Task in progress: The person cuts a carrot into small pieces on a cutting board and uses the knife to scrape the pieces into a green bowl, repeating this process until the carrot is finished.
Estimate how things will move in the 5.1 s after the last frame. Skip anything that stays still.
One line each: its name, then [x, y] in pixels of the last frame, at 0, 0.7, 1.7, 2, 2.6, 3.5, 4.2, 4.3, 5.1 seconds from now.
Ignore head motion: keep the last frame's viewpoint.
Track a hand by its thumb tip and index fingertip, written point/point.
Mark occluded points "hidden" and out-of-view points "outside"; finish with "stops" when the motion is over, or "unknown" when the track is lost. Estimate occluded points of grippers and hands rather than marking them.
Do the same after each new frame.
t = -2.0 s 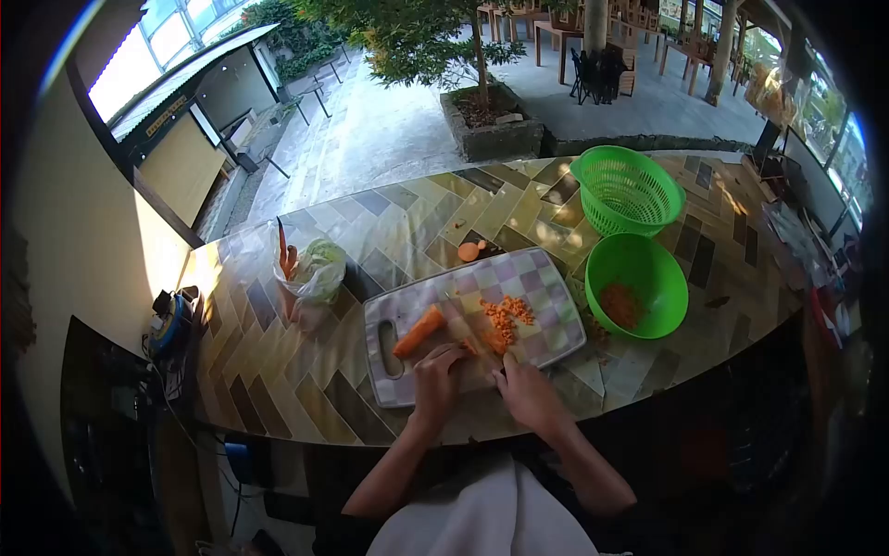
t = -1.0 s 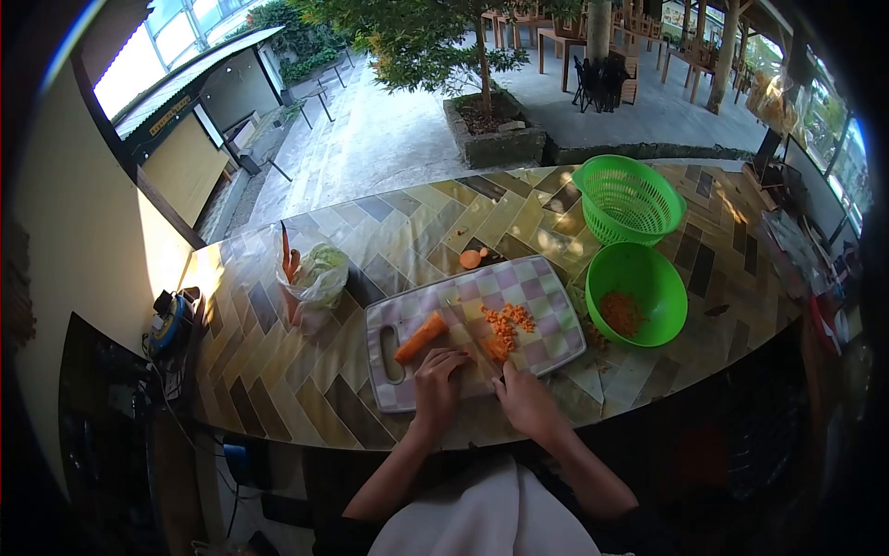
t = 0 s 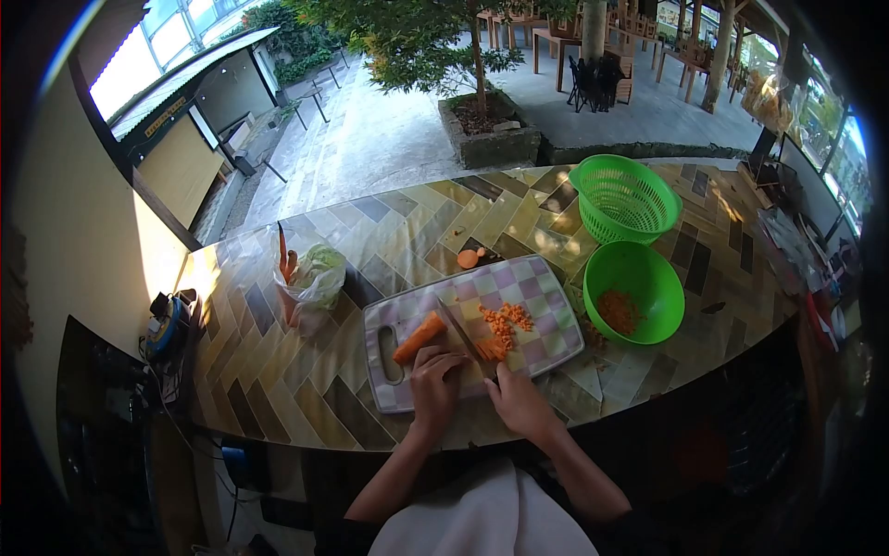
kitchen knife with dark handle: [468, 343] [462, 348] [510, 372] [517, 378] [518, 376] [540, 375] [555, 353] stops
bunch of thin carrot strips: [483, 350] [482, 348] [500, 361] [499, 353] [503, 351] [495, 354] stops
left hand: [457, 366]/[463, 356] [459, 367]/[462, 357] [492, 360]/[500, 344] [499, 368]/[508, 360] [489, 340]/[494, 332] [505, 336]/[503, 328] [493, 331]/[498, 321] [493, 348]/[504, 339] [489, 346]/[496, 337]
right hand: [486, 381]/[499, 378] [476, 383]/[491, 379] [526, 398]/[535, 382] [529, 405]/[538, 386] [538, 407]/[548, 390] [559, 407]/[570, 391] [570, 398]/[583, 387] [570, 398]/[582, 388] [570, 403]/[582, 395]

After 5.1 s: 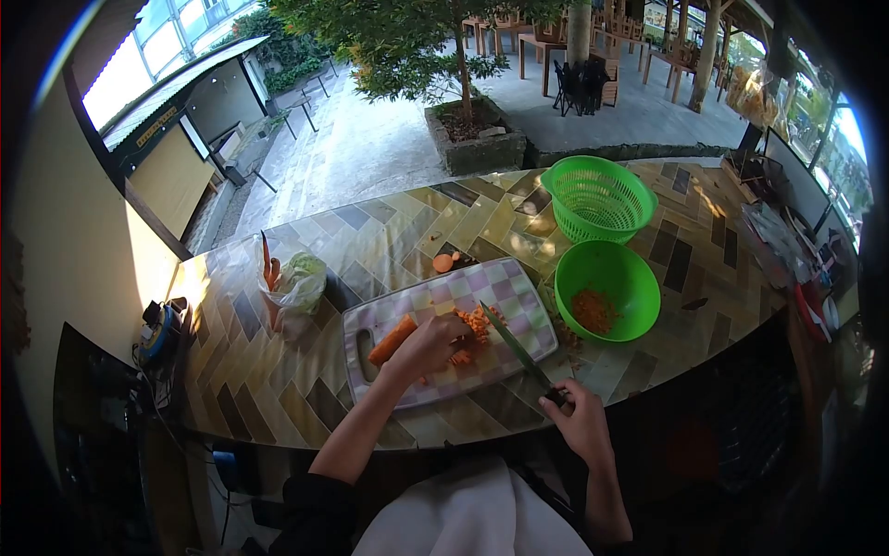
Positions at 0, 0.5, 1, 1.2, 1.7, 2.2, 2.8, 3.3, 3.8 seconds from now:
kitchen knife with dark handle: [522, 356] [524, 358] [525, 361] [524, 354] [457, 398] [470, 384] [465, 388] [486, 381] [473, 377]
bunch of thin carrot strips: [460, 354] [461, 356] [464, 357] [458, 360] [446, 351] [446, 351] [446, 351] [446, 351] [427, 353]
left hand: [463, 347]/[470, 338] [467, 346]/[474, 342] [472, 360]/[473, 343] [448, 357]/[451, 342] [389, 386]/[390, 376] [428, 375]/[427, 362] [426, 378]/[430, 366] [432, 381]/[432, 370] [432, 385]/[433, 370]
right hand: [543, 402]/[555, 393] [544, 403]/[558, 394] [545, 403]/[557, 395] [543, 402]/[549, 402] [490, 426]/[501, 422] [501, 417]/[511, 419] [495, 422]/[504, 419] [512, 406]/[525, 406] [492, 406]/[504, 404]

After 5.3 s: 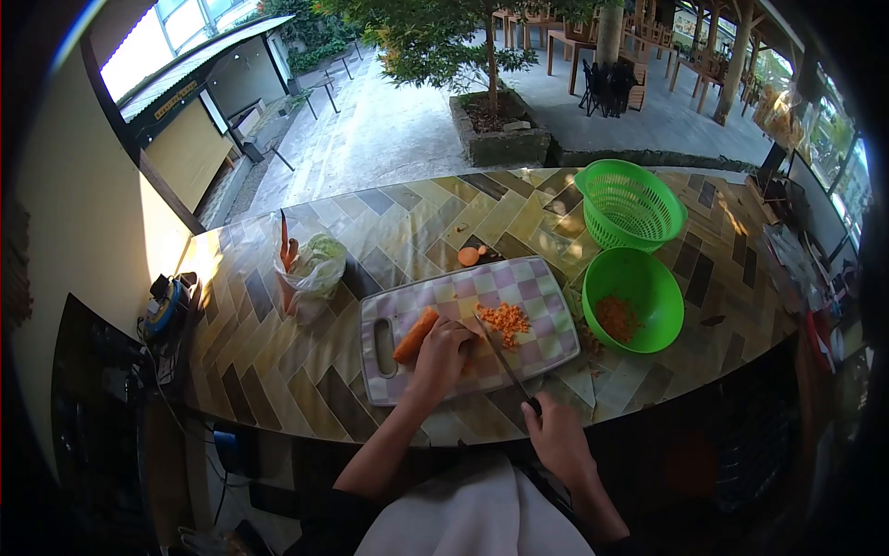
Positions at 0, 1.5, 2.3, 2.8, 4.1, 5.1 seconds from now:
kitchen knife with dark handle: [506, 364] [490, 356] [489, 348] [487, 362] [485, 358] [531, 351]
bunch of thin carrot strips: [468, 345] [462, 347] [462, 347] [461, 346] [461, 348] [462, 365]
left hand: [467, 345]/[475, 336] [462, 349]/[468, 340] [463, 351]/[468, 341] [456, 350]/[463, 340] [458, 349]/[462, 341] [481, 322]/[494, 310]
right hand: [524, 406]/[536, 407] [505, 393]/[520, 396] [506, 390]/[521, 394] [502, 402]/[516, 405] [500, 398]/[517, 397] [545, 391]/[551, 410]

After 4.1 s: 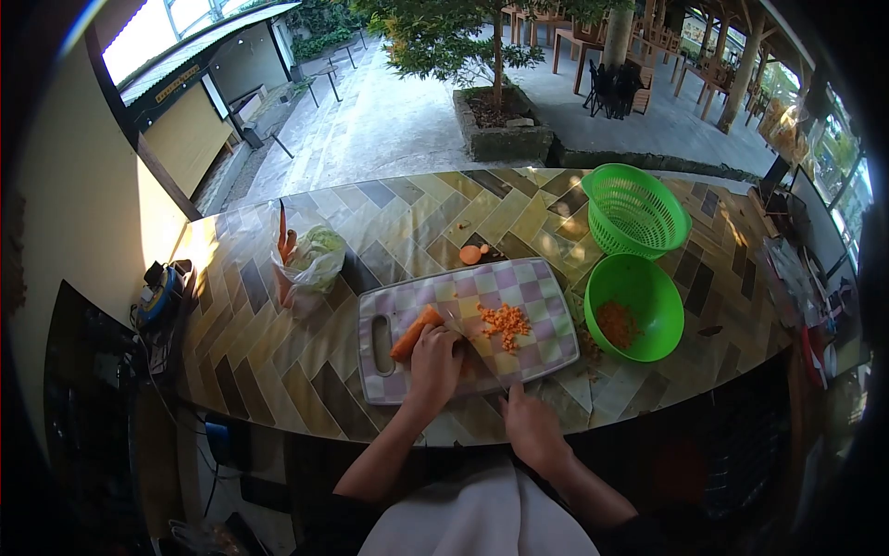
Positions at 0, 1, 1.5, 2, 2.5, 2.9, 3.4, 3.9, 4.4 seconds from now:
kitchen knife with dark handle: [485, 360] [531, 355] [516, 356] [511, 363] [514, 355] [513, 358] [503, 360] [505, 354] [497, 363]
bunch of thin carrot strips: [461, 349] [461, 366] [455, 364] [451, 369] [446, 366] [468, 346] stops
left hand: [458, 350]/[462, 342] [482, 323]/[496, 312] [447, 358]/[463, 355] [455, 362]/[464, 354] [446, 338]/[450, 329] [469, 344]/[474, 337] stops
right hand: [499, 401]/[515, 400] [544, 396]/[549, 414] [533, 399]/[541, 417] [528, 402]/[538, 418] [530, 392]/[542, 397] [535, 395]/[546, 401] [523, 397]/[535, 401] [518, 395]/[531, 402] [512, 404]/[527, 407]

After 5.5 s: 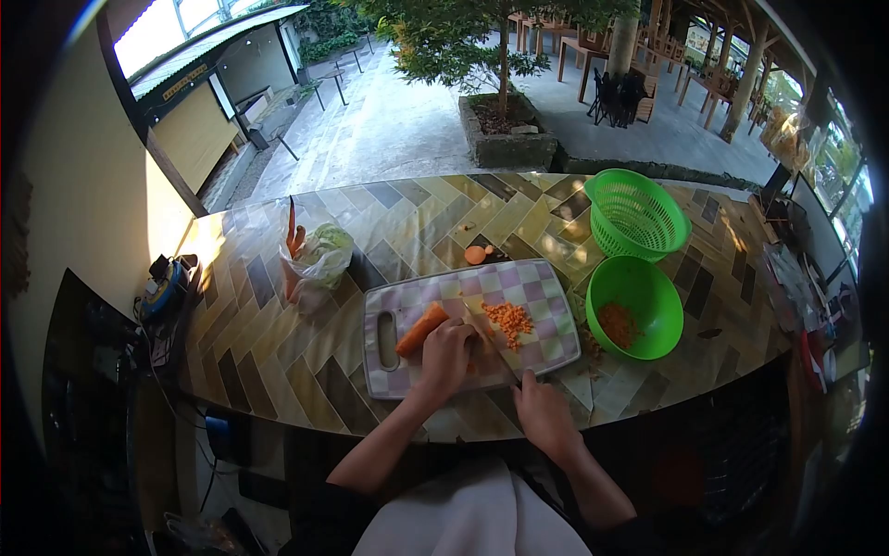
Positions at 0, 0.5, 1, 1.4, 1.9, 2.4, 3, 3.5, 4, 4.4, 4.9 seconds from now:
kitchen knife with dark handle: [495, 350] [495, 354] [499, 351] [491, 358] [487, 356] [490, 349] [518, 354] [523, 360] [509, 359] stops
bunch of thin carrot strips: [469, 346] [468, 347] [469, 348] [465, 348] [465, 348] [467, 354] [468, 368] [468, 368] [464, 368] stops
left hand: [471, 342]/[476, 334] [463, 345]/[470, 333] [468, 352]/[474, 341] [459, 347]/[466, 339] [458, 346]/[462, 342] [459, 347]/[463, 342] [499, 322]/[489, 305] [490, 306]/[491, 298] [452, 363]/[461, 354] [454, 368]/[460, 358] [459, 364]/[465, 357]
right hand: [513, 387]/[527, 388] [513, 398]/[527, 400] [516, 390]/[529, 393] [509, 398]/[523, 397] [510, 395]/[523, 397] [508, 389]/[523, 391] [539, 396]/[555, 384] [547, 401]/[563, 398] [531, 395]/[542, 399] stops

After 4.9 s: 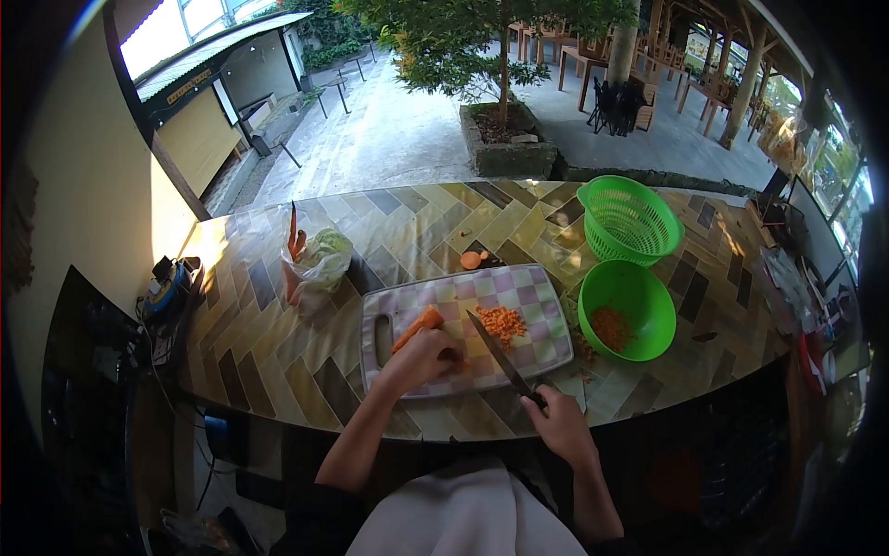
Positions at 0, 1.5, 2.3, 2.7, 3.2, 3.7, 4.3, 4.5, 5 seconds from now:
kitchen knife with dark handle: [501, 357] [502, 362] [491, 359] [489, 353] [489, 359] [493, 349] [489, 361] [481, 351] [483, 361]
bunch of thin carrot strips: [456, 361] [465, 345] [463, 344] [464, 342] [462, 346] stops
left hand: [453, 365]/[459, 358] [465, 347]/[469, 340] [462, 351]/[467, 341] [460, 347]/[465, 340] [459, 347]/[462, 338] [460, 348]/[463, 340] [458, 350]/[461, 340] stops
right hand: [524, 400]/[534, 403] [519, 400]/[532, 403] [512, 402]/[526, 405] [511, 390]/[525, 392] [512, 399]/[527, 399] [512, 385]/[527, 386] [514, 396]/[528, 397] [506, 390]/[521, 391] [507, 398]/[521, 398]

